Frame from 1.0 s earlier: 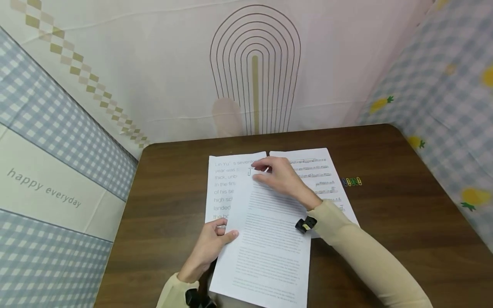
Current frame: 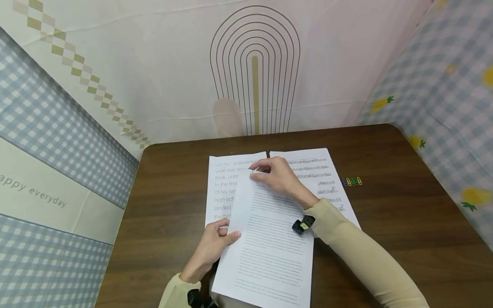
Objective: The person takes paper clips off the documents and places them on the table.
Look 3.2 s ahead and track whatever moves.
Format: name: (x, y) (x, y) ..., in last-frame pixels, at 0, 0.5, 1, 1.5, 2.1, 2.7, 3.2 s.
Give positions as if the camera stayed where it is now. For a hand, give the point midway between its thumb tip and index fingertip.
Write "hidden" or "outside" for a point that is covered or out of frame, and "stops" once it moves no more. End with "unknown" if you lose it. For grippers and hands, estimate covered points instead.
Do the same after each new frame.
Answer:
white document with small printed text: (270, 234) (269, 233) (268, 232) (268, 232) (265, 233) (259, 232) (246, 224)
small paper clip: (253, 170) (255, 170) (256, 168) (259, 166) (271, 160) (302, 161) (333, 166)
left hand: (242, 231) (242, 229) (242, 229) (242, 229) (238, 228) (231, 225) (221, 221)
right hand: (252, 173) (255, 171) (255, 170) (258, 167) (272, 160) (301, 161) (333, 165)

